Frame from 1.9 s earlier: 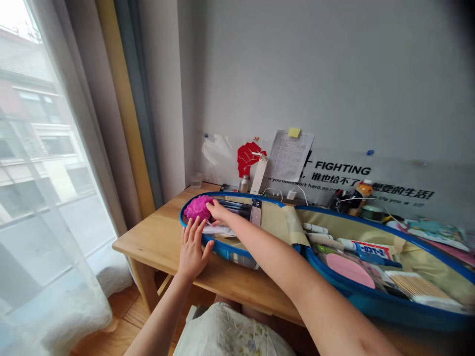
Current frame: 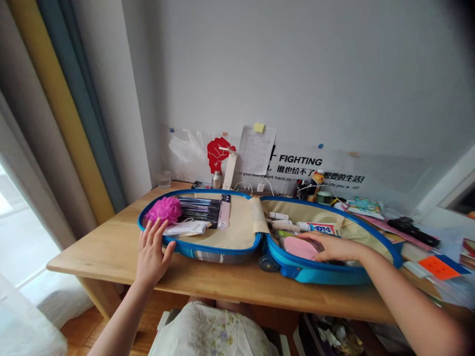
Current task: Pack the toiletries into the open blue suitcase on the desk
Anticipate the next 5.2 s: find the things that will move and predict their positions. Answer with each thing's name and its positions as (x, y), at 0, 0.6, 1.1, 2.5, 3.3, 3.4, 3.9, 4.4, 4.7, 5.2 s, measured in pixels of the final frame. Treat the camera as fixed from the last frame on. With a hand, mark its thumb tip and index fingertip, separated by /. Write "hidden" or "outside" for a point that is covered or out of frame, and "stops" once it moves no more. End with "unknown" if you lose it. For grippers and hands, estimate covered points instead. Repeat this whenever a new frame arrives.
round pink sponge in clear wrapper: (300, 247) (301, 229) (229, 229) (215, 234) stops
toothpaste tube: (319, 228) (319, 228) (319, 228) hidden (310, 226) (310, 226) (313, 219) (220, 203) (192, 214) (188, 225)
right hand: (313, 257)/(297, 239) (306, 218)/(305, 218) (233, 220)/(230, 218) (298, 230)/(297, 228) (320, 229)/(313, 228) (321, 229)/(314, 228) (318, 220)/(315, 222) (226, 202)/(224, 199) (198, 214)/(199, 213) (194, 222)/(196, 223)

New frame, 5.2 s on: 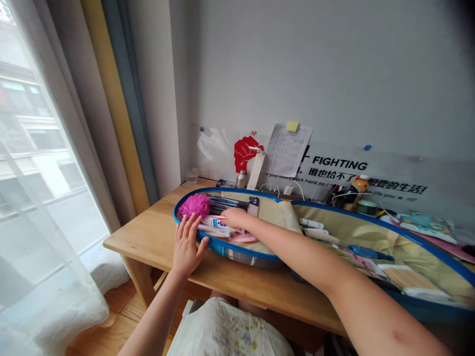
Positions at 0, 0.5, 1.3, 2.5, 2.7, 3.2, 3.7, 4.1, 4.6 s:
slim green and pink packet: (334, 250) (334, 250) (334, 250) (311, 198) (270, 198) (251, 212) stops
right hand: (222, 221)/(223, 222) (222, 219)/(221, 215) (334, 237)/(336, 236) (307, 197)/(306, 196) (268, 194)/(269, 196) (249, 207)/(251, 213) (250, 211)/(254, 217) (265, 186)/(263, 189) (336, 251)/(332, 245)

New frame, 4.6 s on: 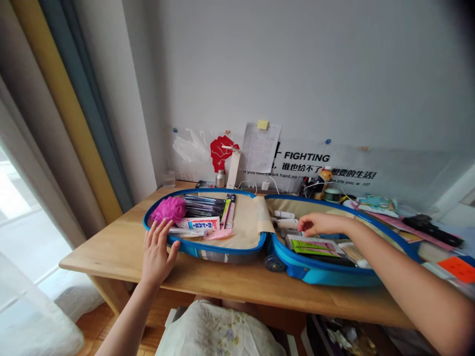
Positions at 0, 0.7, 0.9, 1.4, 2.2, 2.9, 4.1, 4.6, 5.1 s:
slim green and pink packet: (310, 244) (308, 245) (306, 241) (280, 193) (231, 212) stops
slim green and pink packet: (313, 250) (313, 250) (313, 250) (313, 250) hidden hidden (309, 250) (302, 225) (237, 202)
right hand: (302, 237)/(300, 232) (307, 250)/(305, 242) (306, 247)/(307, 241) (277, 190)/(281, 192) (227, 206)/(233, 213) (234, 195)/(236, 199) (319, 254)/(313, 247) (303, 231)/(307, 228) (235, 198)/(239, 203)

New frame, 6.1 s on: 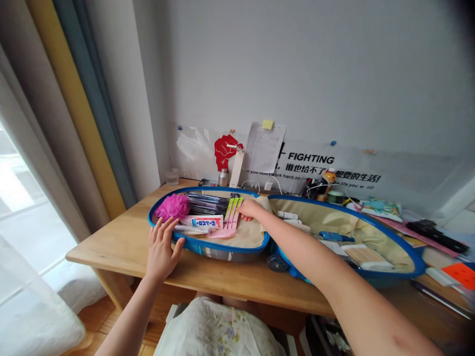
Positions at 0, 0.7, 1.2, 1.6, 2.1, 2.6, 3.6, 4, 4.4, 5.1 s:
cream cosmetic tube: (295, 226) (295, 226) (295, 226) (295, 226) (295, 225) (297, 208) (204, 211) stops

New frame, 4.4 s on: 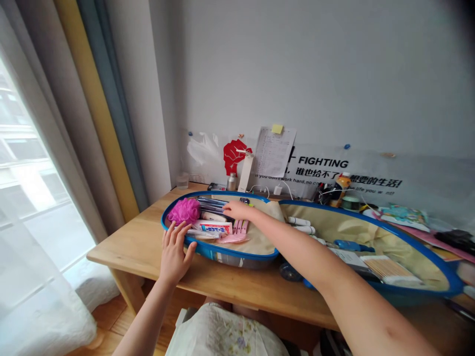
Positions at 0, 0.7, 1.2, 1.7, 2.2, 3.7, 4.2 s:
small white tube: (300, 222) (300, 222) (298, 221) (266, 195) (216, 209) stops
white tube with dark band: hidden hidden hidden (301, 222) (301, 222) (297, 220) (278, 192)
right hand: (222, 212)/(221, 212) (309, 229)/(298, 224) (307, 235)/(300, 229) (274, 199)/(270, 200) (221, 210)/(223, 211) (303, 225)/(295, 222) (280, 198)/(278, 196)

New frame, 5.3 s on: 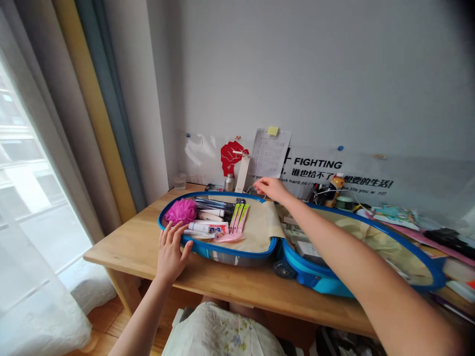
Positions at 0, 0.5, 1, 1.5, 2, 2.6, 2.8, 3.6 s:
small clear bottle with white cap: hidden (299, 235) (290, 232) (259, 227) (223, 221) (213, 231) stops
right hand: (254, 185)/(252, 188) (291, 226)/(299, 228) (283, 237)/(290, 227) unknown

